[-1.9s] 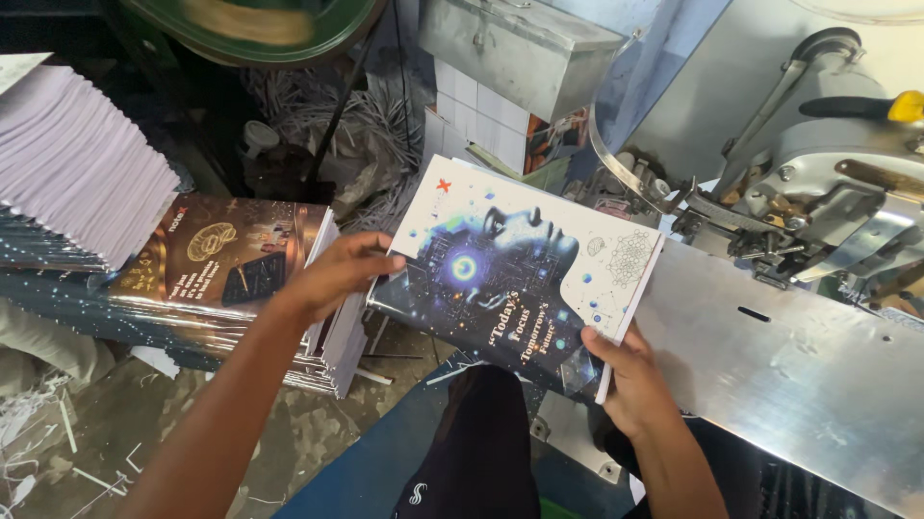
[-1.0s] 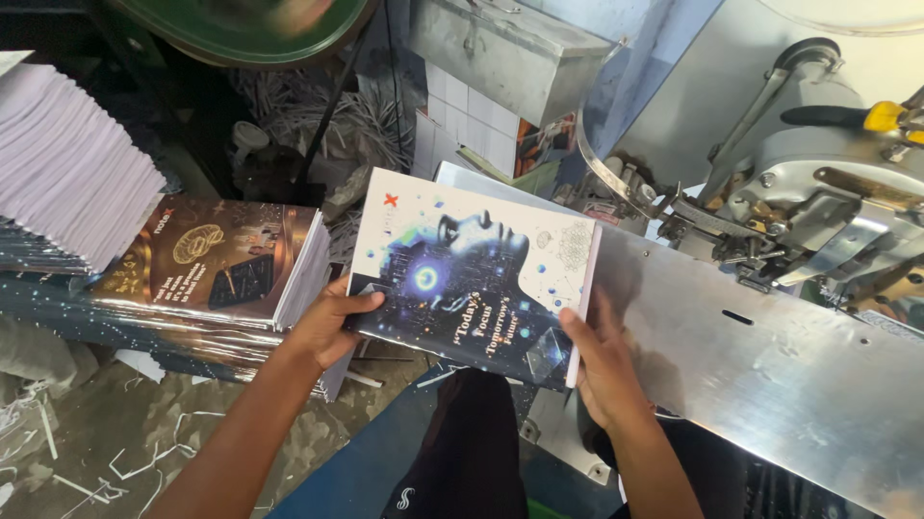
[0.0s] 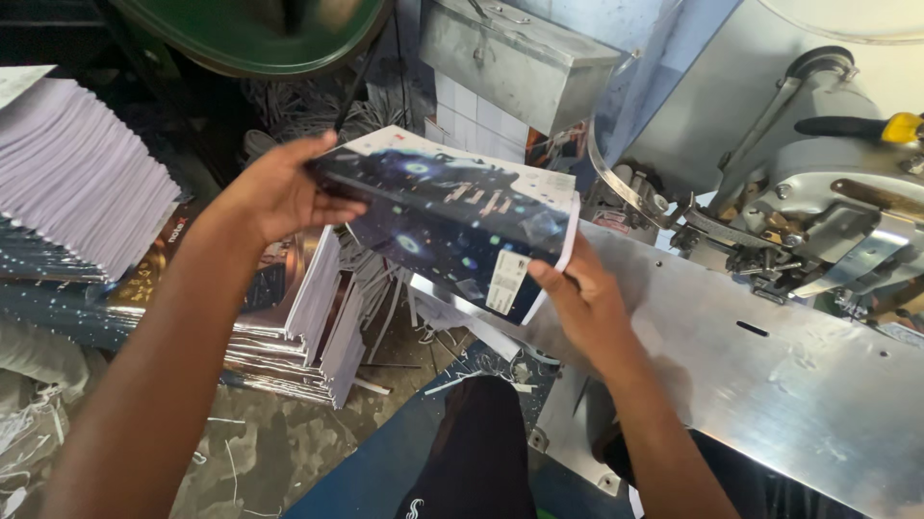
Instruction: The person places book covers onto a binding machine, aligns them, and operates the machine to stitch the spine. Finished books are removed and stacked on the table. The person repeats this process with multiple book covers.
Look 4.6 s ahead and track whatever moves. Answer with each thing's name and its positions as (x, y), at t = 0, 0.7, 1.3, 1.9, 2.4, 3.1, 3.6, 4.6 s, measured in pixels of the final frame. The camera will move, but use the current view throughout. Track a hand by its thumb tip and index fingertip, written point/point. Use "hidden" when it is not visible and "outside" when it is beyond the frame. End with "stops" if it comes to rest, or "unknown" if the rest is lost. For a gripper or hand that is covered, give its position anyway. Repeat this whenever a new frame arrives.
notebook with blue face cover: (450, 216) (505, 249) (516, 261) (543, 271) (585, 292) (649, 311) (662, 317) (666, 325)
left hand: (326, 138)/(353, 167) (430, 170)/(437, 168) (454, 181)/(448, 177) (479, 188)/(464, 187) (515, 201)/(499, 205) (573, 221)/(551, 232) (585, 226)/(565, 228) (594, 232)/(577, 218)
right hand: (535, 268)/(529, 243) (605, 239)/(590, 239) (609, 255)/(612, 276) (641, 264)/(647, 295) (690, 280)/(696, 312) (763, 302)/(773, 336) (777, 314)/(820, 288) (786, 333)/(817, 299)

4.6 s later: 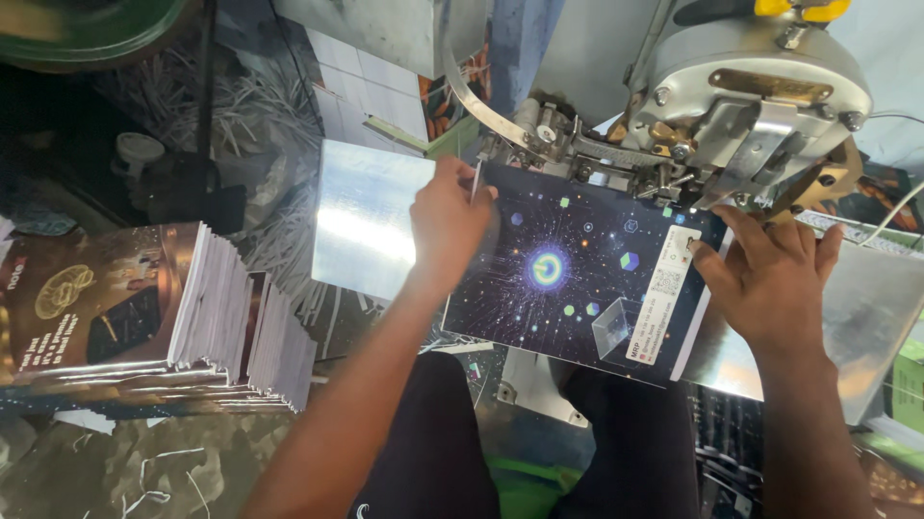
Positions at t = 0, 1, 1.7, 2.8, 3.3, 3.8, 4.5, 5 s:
notebook with blue face cover: (580, 274) (618, 282) (652, 294) (690, 299) (766, 315) (769, 320) stops
left hand: (490, 190)/(471, 178) (523, 204)/(517, 172) (556, 212)/(551, 177) (584, 236)/(588, 200) (649, 252)/(652, 211) (648, 260)/(654, 211) stops
right hand: (695, 257)/(721, 216) (749, 268)/(780, 245) (779, 266)/(803, 236) (809, 262)/(840, 233) (702, 257)/(726, 213) (703, 262)/(728, 213) (706, 264)/(725, 214) (719, 271)/(728, 219)

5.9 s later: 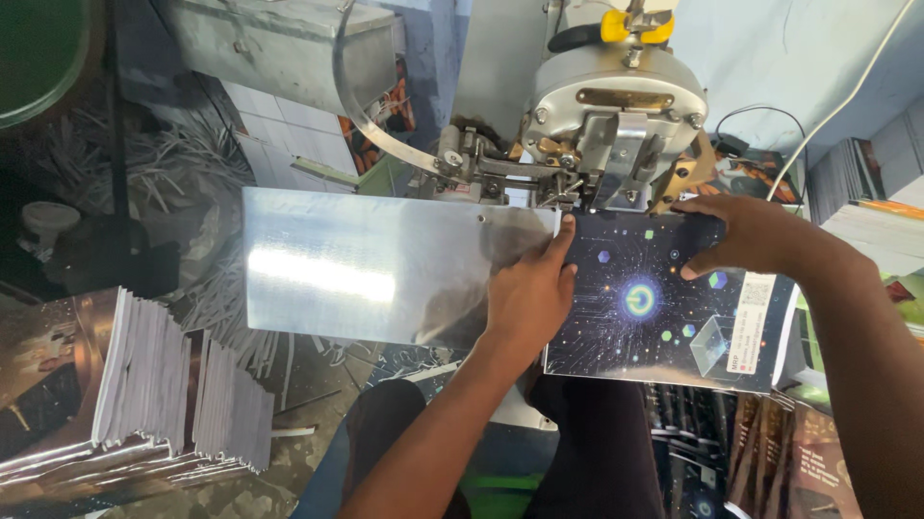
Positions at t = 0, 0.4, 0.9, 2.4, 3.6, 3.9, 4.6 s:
notebook with blue face cover: (673, 300) (718, 306) (836, 321) (788, 360) outside outside outside
left hand: (572, 270)/(570, 217) (621, 322)/(619, 284) (786, 375)/(738, 318) (721, 340)/(722, 344) (700, 338)/(690, 317) stops
right hand: (689, 279)/(681, 203) (734, 286)/(731, 206) (910, 327)/outside (817, 458)/(788, 431) outside outside outside

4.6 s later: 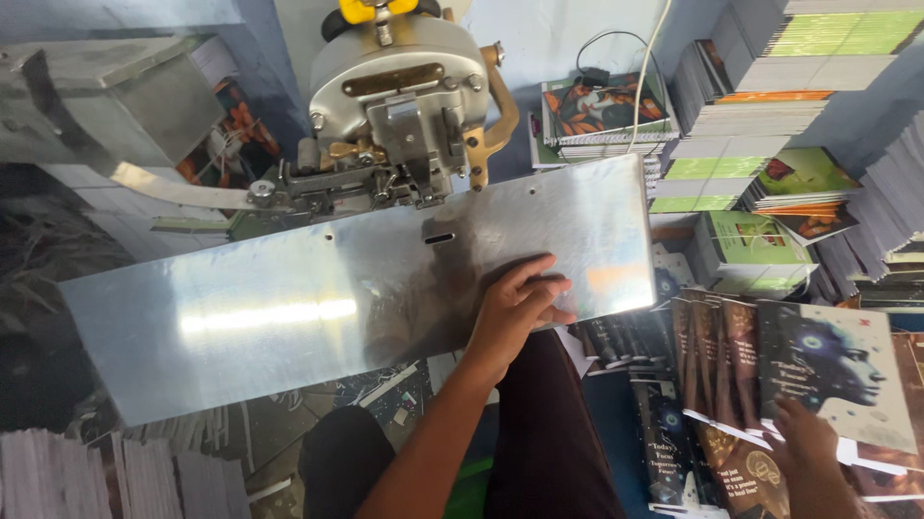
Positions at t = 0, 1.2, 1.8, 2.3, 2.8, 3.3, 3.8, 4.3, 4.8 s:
left hand: (552, 287)/(550, 261) (263, 288)/(254, 269) (197, 321)/(196, 288) (209, 314)/(200, 299) (80, 402)/(66, 371) outside outside outside outside
right hand: (782, 391)/(784, 394) (501, 275)/(503, 235) (296, 289)/(271, 262) (199, 270)/(187, 225) (193, 273)/(194, 237) (206, 282)/(217, 251) (227, 281)/(239, 252) (235, 276)/(250, 250) (244, 270)/(258, 244)

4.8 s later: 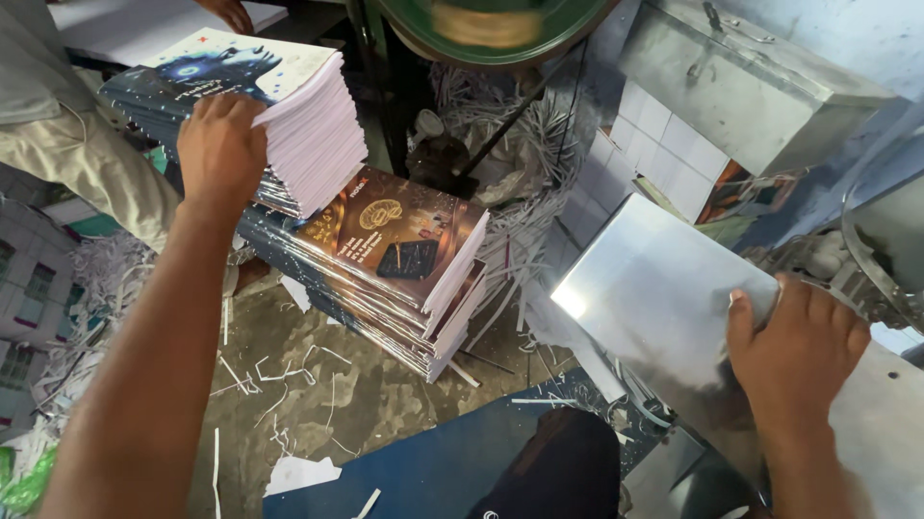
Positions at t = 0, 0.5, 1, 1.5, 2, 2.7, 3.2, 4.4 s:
notebook with blue face cover: (219, 78) (262, 114) (345, 175) (420, 274) (468, 290) (586, 320) (614, 315) (580, 255)
left hand: (259, 128)/(259, 113) (310, 155)/(309, 139) (414, 278)/(418, 242) (477, 356)/(468, 329) (434, 219)/(428, 177) (524, 233)/(534, 210) (507, 271)/(514, 264) (475, 229)/(482, 211)
right hand: (745, 302)/(784, 299) (569, 253)/(589, 236) (453, 209)/(431, 216) (485, 295)/(485, 284) (543, 311)/(540, 281) (654, 358)/(652, 322) (694, 369)/(688, 335) (660, 399)/(650, 375)

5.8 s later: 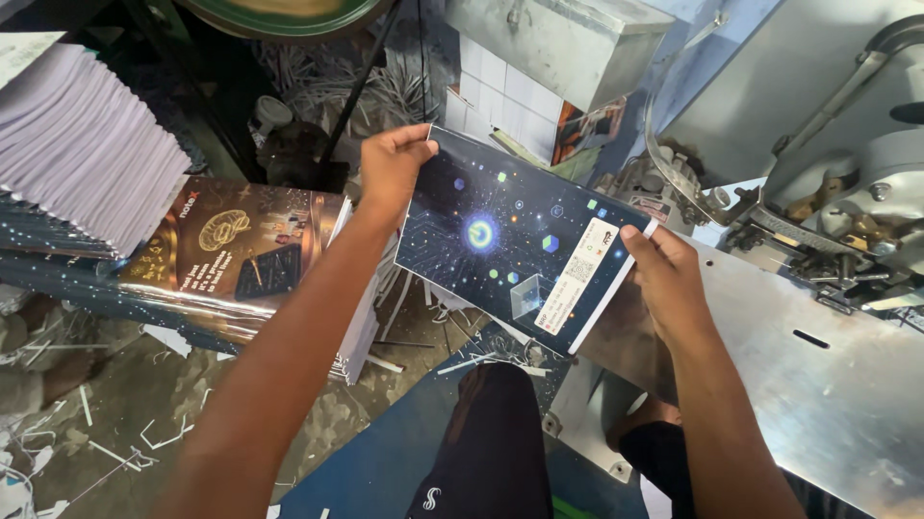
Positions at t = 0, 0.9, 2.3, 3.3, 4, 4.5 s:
notebook with blue face cover: (523, 238) (532, 249) (584, 275) (684, 316) stops
left hand: (436, 146)/(436, 127) (453, 155)/(447, 138) (511, 176)/(513, 141) (604, 210)/(606, 178) (611, 214)/(617, 182) (610, 215)/(620, 187)
right hand: (630, 231)/(616, 224) (639, 233)/(627, 239) (708, 254)/(705, 273) (839, 304)/(838, 326) (840, 317)/(862, 300) (841, 322)/(860, 302)

